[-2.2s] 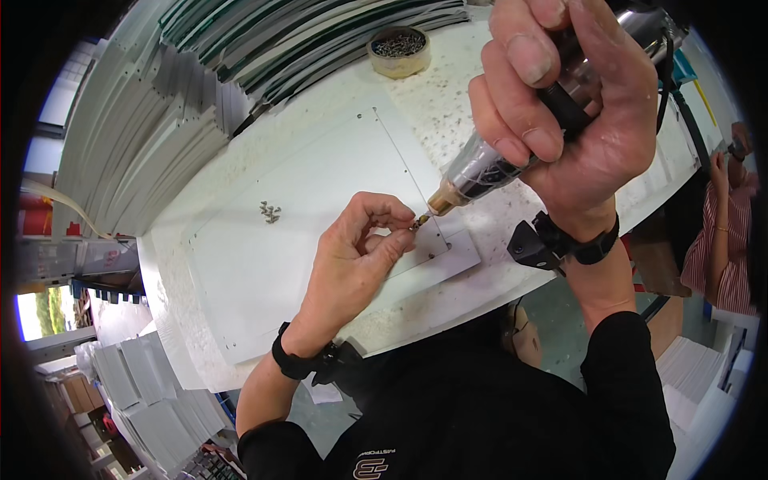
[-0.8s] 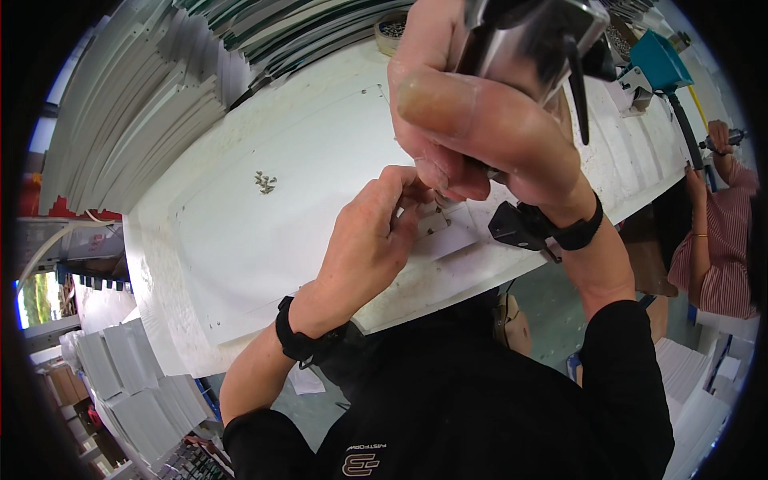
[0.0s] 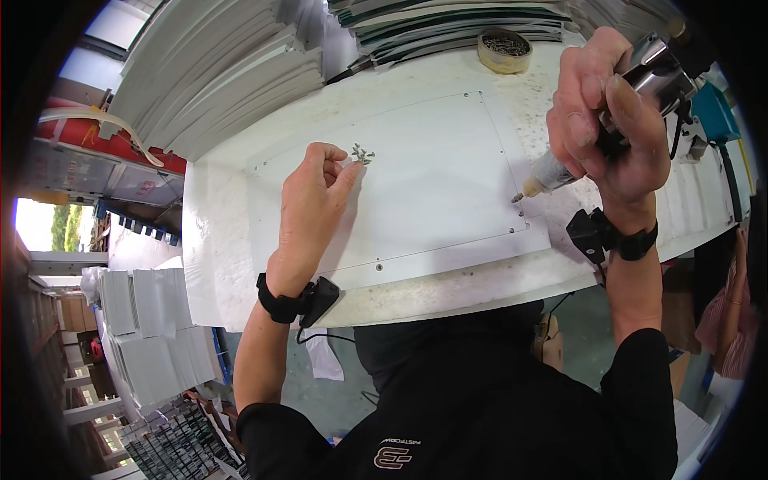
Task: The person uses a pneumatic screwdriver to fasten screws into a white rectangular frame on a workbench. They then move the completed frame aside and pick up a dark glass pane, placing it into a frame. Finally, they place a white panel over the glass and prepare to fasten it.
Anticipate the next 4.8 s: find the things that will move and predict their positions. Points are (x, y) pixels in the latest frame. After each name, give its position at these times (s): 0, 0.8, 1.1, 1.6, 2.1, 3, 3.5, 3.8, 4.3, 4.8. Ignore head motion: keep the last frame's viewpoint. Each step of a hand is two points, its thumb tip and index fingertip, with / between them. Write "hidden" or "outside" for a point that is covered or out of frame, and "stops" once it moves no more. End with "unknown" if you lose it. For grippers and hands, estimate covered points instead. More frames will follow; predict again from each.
pneumatic screwdriver: (606, 126) (614, 123) (609, 120) (619, 110) (578, 70) (546, 78) (592, 67) (602, 63) (604, 65) (622, 67)
small metal screw: (358, 161) (474, 201) (470, 199) (482, 192) (504, 149) stops
small metal screw: hidden hidden hidden hidden hidden hidden hidden hidden (362, 146) (394, 125)
left hand: (354, 164)/(342, 161) (461, 203)/(454, 191) (462, 204)/(455, 193) (474, 194)/(470, 182) (484, 155)/(489, 142) (482, 154)/(486, 130) (347, 144)/(341, 146) (347, 147)/(340, 149) (356, 143)/(352, 140) (387, 130)/(383, 130)
right hand: (629, 89)/(602, 96) (668, 57)/(633, 43) (664, 53)/(630, 42) (679, 44)/(641, 33) outside/(531, 19) (491, 9)/(489, 40) outside outside outside unknown

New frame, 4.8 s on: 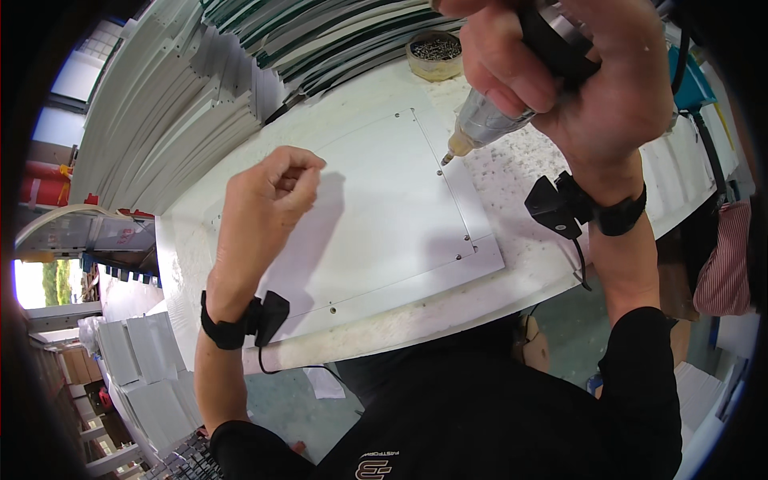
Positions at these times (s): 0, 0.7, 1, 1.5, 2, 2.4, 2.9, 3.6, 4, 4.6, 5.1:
pneumatic screwdriver: (540, 66) (542, 46) (530, 44) (527, 48) (518, 46) (415, 16) (430, 10) outside outside outside (452, 3)
small metal screw: (323, 166) (402, 155) (394, 157) (394, 156) (396, 157) (401, 112) (427, 140) (446, 122) (423, 103) (401, 105) (403, 102)
left hand: (316, 174)/(313, 172) (397, 169)/(395, 159) (396, 165)/(400, 159) (396, 164)/(403, 160) (400, 159)/(407, 154) (394, 123)/(403, 118) (418, 159)/(422, 144) (408, 150)/(404, 145) (396, 135)/(394, 136) (398, 140)/(394, 132) (398, 137)/(395, 125)

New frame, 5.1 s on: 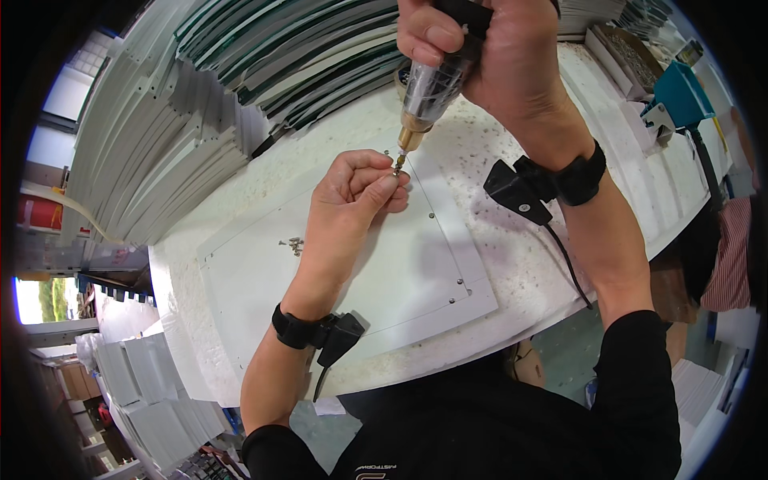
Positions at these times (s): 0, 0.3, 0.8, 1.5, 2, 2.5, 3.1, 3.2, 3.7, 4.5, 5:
pneumatic screwdriver: (450, 46) (418, 76) (403, 86) (372, 87) (375, 109) (373, 123) (272, 136) (257, 139) (269, 129) (182, 179) (183, 186)
small metal screw: (395, 174) (402, 161) (397, 159) (362, 179) (333, 198) (333, 198) hidden hidden hidden hidden hidden
small metal screw: hidden hidden hidden hidden hidden (291, 240) (279, 239) (284, 245) (279, 240) (272, 212) (277, 209)
left hand: (390, 176)/(387, 162) (394, 169)/(392, 152) (394, 168)/(393, 150) (387, 171)/(386, 144) (270, 245)/(272, 232) (283, 251)/(278, 242) (279, 239)/(283, 237) (279, 240)/(280, 239) (284, 240)/(279, 236) (273, 220)/(272, 204) (274, 218)/(275, 198)
right hand: outside outside/(338, 8) (314, 27)/(331, 46) (286, 84)/(308, 91) outside/(348, 19) outside/(332, 11) outside/(203, 40) (229, 1)/(193, 54) (234, 5)/(210, 46) (109, 119)/(145, 141) (120, 155)/(153, 167)

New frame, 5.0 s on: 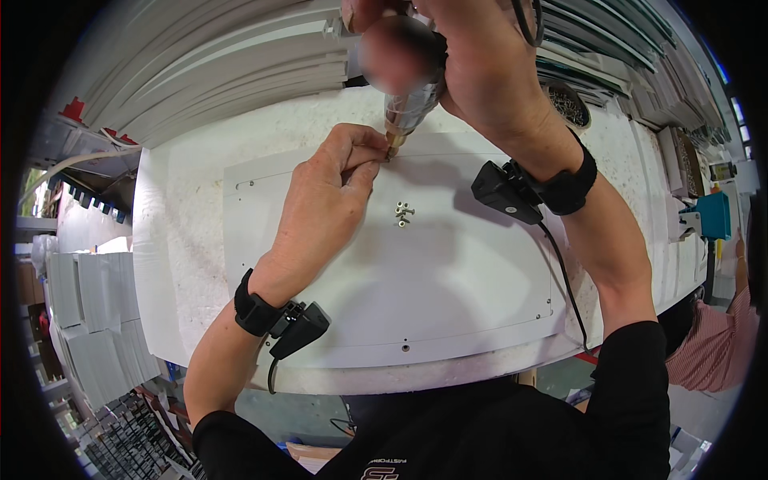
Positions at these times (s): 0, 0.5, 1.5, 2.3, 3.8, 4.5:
pneumatic screwdriver: (430, 62) (395, 79) (640, 211) (597, 348) outside (464, 452)
small metal screw: hidden hidden (398, 222) (394, 336) (406, 339) (408, 343)
left hand: (369, 166)/(376, 144) (356, 161)/(360, 128) (383, 226)/(380, 224) (381, 323)/(378, 309) (390, 333)/(396, 319) (372, 332)/(379, 310)
right hand: outside (297, 12)/(328, 41) unknown

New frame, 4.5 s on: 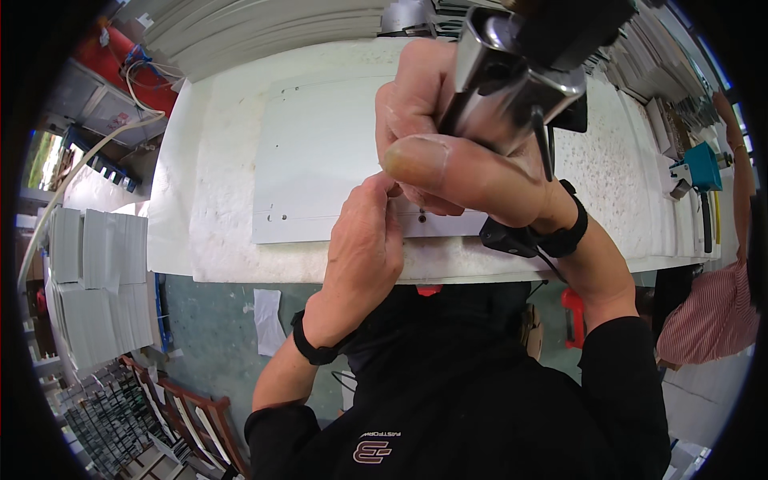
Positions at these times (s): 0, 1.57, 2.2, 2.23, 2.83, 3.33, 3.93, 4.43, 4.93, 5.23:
pneumatic screwdriver: (492, 114) (570, 126) (573, 129) (571, 128) (572, 132) (575, 125) (589, 111) (592, 83) (361, 85) (295, 116)
small metal screw: hidden hidden hidden hidden hidden hidden (416, 105) (347, 146) (281, 239) (291, 238)
left hand: (387, 212)/(397, 181) (476, 223)/(490, 232) (486, 224)/(475, 211) (487, 227)/(478, 215) (491, 216)/(487, 212) (491, 208)/(486, 193) (411, 102)/(409, 98) (342, 148)/(339, 139) (275, 242)/(261, 232) (282, 243)/(265, 229)
right hand: (390, 155)/(420, 137) (615, 45)/(580, 51) (609, 45)/(573, 62) (611, 46)/(576, 60) (607, 52)/(588, 76) (612, 64)/(560, 42) (623, 44)/(579, 9) unknown

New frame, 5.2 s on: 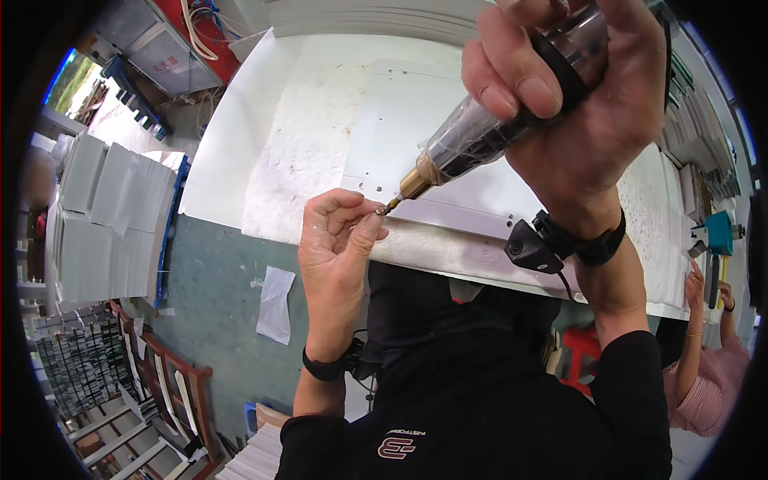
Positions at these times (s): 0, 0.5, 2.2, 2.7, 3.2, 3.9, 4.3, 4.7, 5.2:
pneumatic screwdriver: (518, 98) (511, 97) (411, 49) (634, 78) (641, 79) (621, 91) (610, 87) (564, 44) (399, 18)
small metal screw: (380, 212) (387, 211) (365, 176) stops
small metal screw: hidden hidden hidden hidden (509, 127) (474, 162) (471, 162) (436, 148) (378, 123)
left hand: (374, 214)/(356, 196) (379, 212)/(366, 191) (356, 202)/(362, 183) (487, 144)/(482, 130) (510, 124)/(501, 118) (466, 163)/(458, 154) (465, 162)/(460, 155) (427, 153)/(428, 148) (365, 130)/(369, 120)

